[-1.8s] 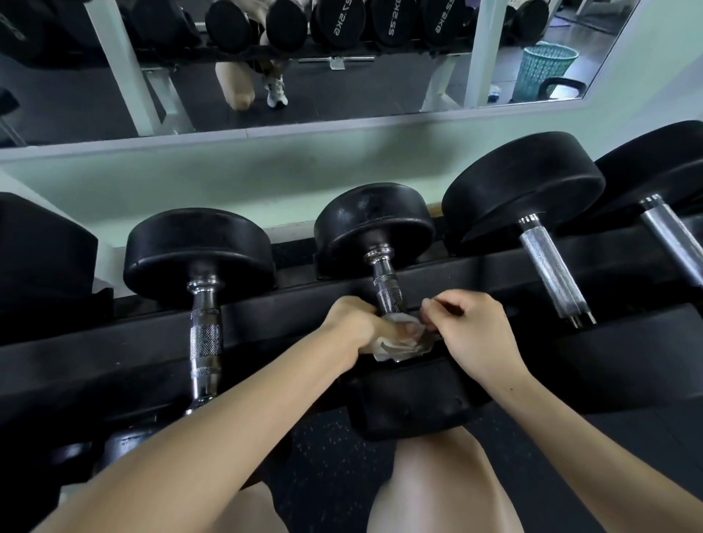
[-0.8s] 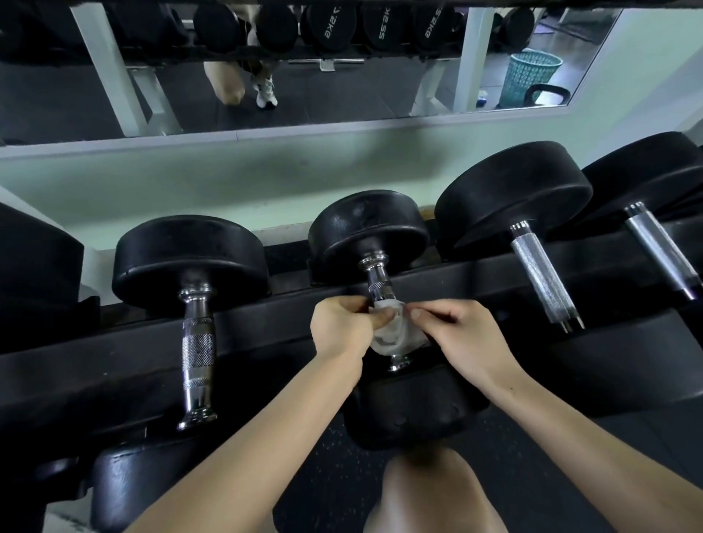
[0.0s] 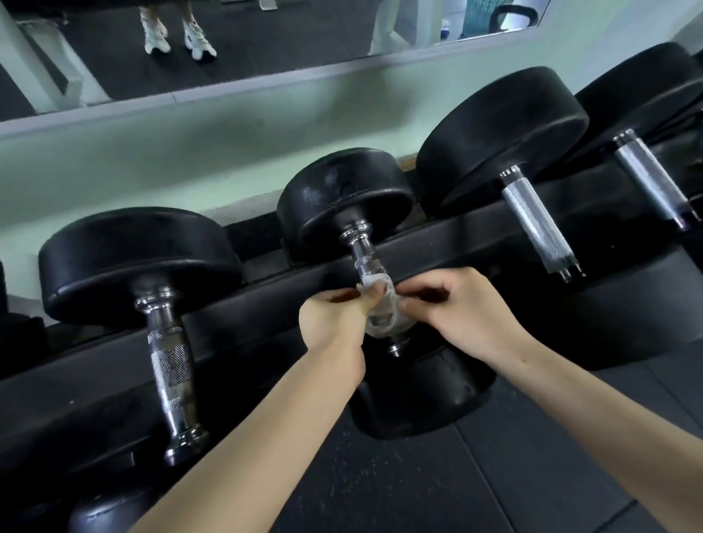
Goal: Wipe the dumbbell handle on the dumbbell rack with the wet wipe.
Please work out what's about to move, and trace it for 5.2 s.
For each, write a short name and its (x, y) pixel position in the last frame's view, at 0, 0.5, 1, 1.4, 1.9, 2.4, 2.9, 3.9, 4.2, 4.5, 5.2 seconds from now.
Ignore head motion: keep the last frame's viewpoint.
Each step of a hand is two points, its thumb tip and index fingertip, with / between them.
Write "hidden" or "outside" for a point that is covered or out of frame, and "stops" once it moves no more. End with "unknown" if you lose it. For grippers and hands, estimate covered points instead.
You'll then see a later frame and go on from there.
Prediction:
white wet wipe: (383, 308) (380, 313) (383, 298) (374, 285) (369, 285) (362, 266) (385, 319) (552, 155) (534, 179) (535, 189) (541, 199)
left hand: (387, 279)/(365, 287) (365, 288)/(361, 313) (363, 288)/(354, 288) (365, 271)/(354, 279) (357, 272)/(357, 280) (362, 261)/(368, 267) (393, 313)/(369, 329) (493, 93)/(451, 106) (523, 85)/(443, 97) (532, 95)/(437, 111) (518, 102)/(435, 116)
right hand: (394, 301)/(389, 288) (397, 300)/(403, 320) (394, 277)/(391, 276) (384, 270)/(378, 265) (373, 265)/(376, 264) (357, 260)/(373, 283) (376, 317)/(399, 318) (540, 157)/(549, 162) (533, 178)/(529, 174) (528, 194)/(537, 192) (527, 197)/(533, 196)

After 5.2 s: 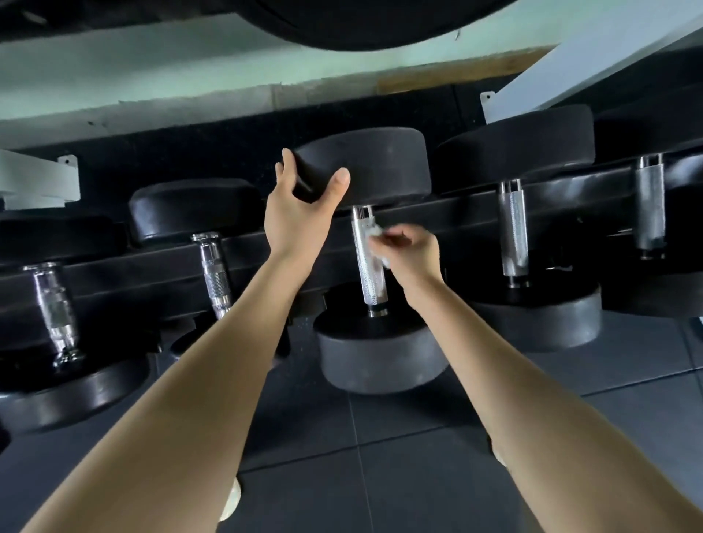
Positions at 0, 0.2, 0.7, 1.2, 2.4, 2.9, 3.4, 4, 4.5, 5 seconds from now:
white wet wipe: (379, 242) (373, 221) (382, 296) (382, 278) (366, 226) (381, 284) (361, 251) (363, 244) (360, 222) (361, 222)
left hand: (342, 168)/(283, 149) (343, 167)/(285, 149) (344, 169)/(286, 151) (343, 169)/(286, 149) (343, 167)/(285, 146) (345, 168)/(286, 148) (329, 269)/(333, 259) (368, 234)/(370, 243) (368, 212)/(372, 228) (365, 214)/(371, 235)
right hand: (365, 238)/(376, 235) (363, 229)/(377, 227) (380, 286)/(398, 305) (369, 271)/(382, 284) (358, 233)/(349, 237) (369, 308)/(387, 309) (353, 284)/(376, 238) (403, 270)/(396, 258) (411, 283)/(399, 282) (413, 284)/(398, 286)

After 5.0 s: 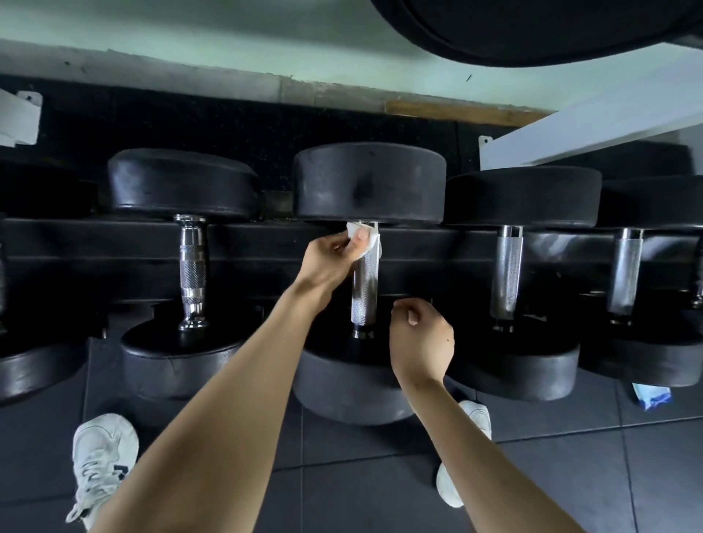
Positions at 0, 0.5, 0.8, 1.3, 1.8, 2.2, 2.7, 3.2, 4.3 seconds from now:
white wet wipe: (364, 236) (360, 303) (362, 299) (360, 265) (363, 249) (362, 297) (352, 309) (467, 308) (530, 252)
left hand: (370, 229)/(371, 251) (371, 311)/(344, 324) (380, 301)/(358, 307) (379, 263)/(368, 265) (379, 257)/(376, 257) (382, 306)/(367, 304) (366, 316)/(363, 313) (462, 340)/(462, 276) (559, 192)/(527, 212)
right hand: (405, 310)/(389, 310) (415, 297)/(395, 299) (416, 299)/(397, 299) (412, 300)/(397, 302) (412, 304)/(396, 301) (413, 301)/(397, 307) (419, 301)/(403, 297) (498, 292)/(462, 292) (529, 256)/(518, 252)

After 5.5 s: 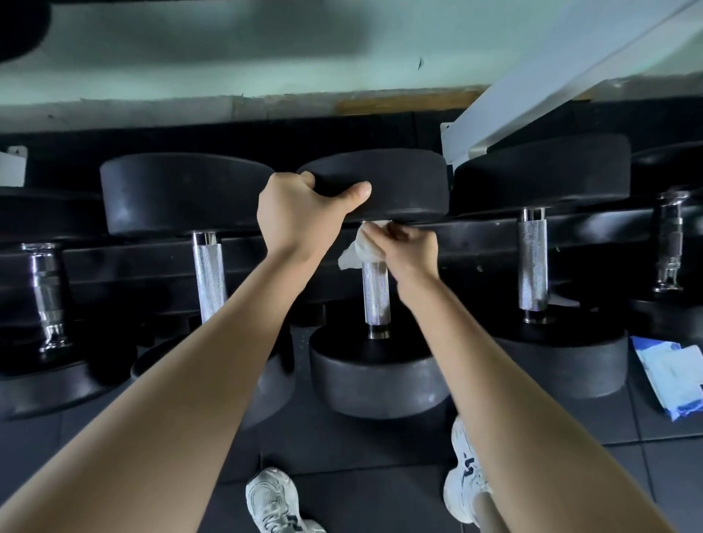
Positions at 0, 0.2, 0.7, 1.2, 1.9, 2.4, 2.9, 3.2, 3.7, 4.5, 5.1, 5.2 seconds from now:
white wet wipe: (362, 249) (361, 253) (363, 253) (381, 318) (379, 318) (391, 298) (373, 285) (390, 262) (376, 271) (383, 256) (383, 276) (381, 261)
left hand: (365, 182)/(307, 208) (365, 182)/(308, 207) (366, 183)/(313, 208) (365, 182)/(312, 207) (365, 183)/(314, 206) (362, 181)/(316, 210) (297, 213)/(295, 205) (338, 266)/(336, 284) (368, 249)/(375, 256) (376, 239)/(377, 246) (375, 245)/(378, 251) (367, 227)/(376, 244)
right hand: (363, 225)/(376, 241) (375, 224)/(370, 231) (369, 229)/(370, 243) (368, 315)/(376, 317) (369, 330)/(374, 316) (384, 295)/(396, 306) (360, 283)/(375, 291) (381, 265)/(399, 259) (405, 294)/(386, 258) (422, 299)/(410, 299) stops

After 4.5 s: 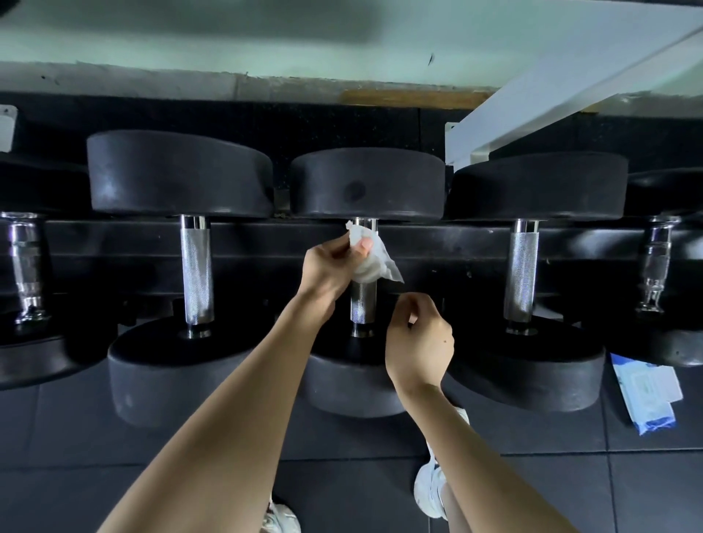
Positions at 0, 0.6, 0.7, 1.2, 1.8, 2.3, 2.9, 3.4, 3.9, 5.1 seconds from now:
white wet wipe: (373, 256) (371, 276) (371, 260) (373, 275) (367, 316) (364, 311) (369, 265) (373, 263) (376, 269) (365, 252)
left hand: (368, 238)/(369, 245) (367, 244)/(369, 250) (360, 225)/(368, 243) (371, 252)/(372, 265) (375, 300)/(361, 312) (371, 287)/(370, 301) (349, 235)/(357, 238) (367, 228)/(367, 240) (365, 236)/(363, 258) (390, 253)/(367, 248)

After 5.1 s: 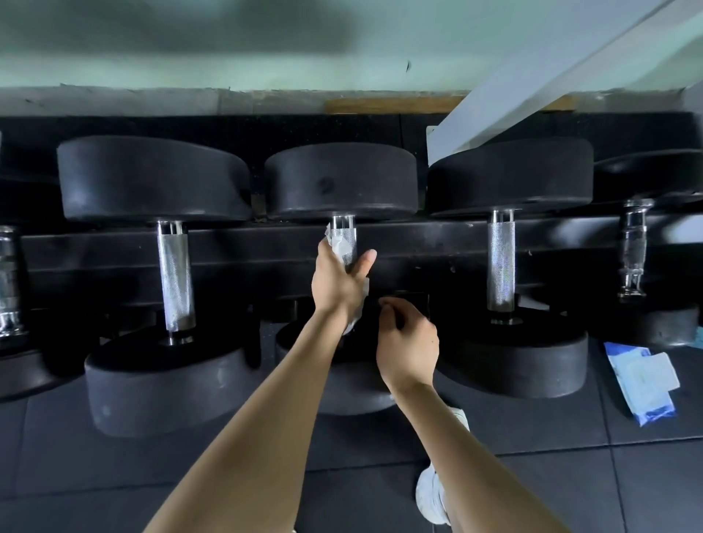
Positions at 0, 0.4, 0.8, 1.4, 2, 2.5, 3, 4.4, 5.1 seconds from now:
white wet wipe: (345, 251) (344, 281) (396, 324) (589, 275) (499, 230) (491, 265) (491, 244) (481, 295) (496, 265)
left hand: (369, 249)/(347, 247) (352, 290)/(351, 289) (403, 268)/(411, 277) (548, 204)/(519, 213) (529, 159)/(517, 120) (543, 162)/(514, 123) (547, 157)/(508, 126) (544, 159)/(506, 134) (544, 158)/(506, 132)
right hand: (390, 308)/(378, 297) (388, 304)/(379, 293) (411, 308)/(421, 258) (601, 252)/(585, 252) (496, 229)/(496, 227) (480, 254)/(495, 259) (480, 233)/(502, 232) (473, 301)/(478, 283) (501, 265)/(506, 218)

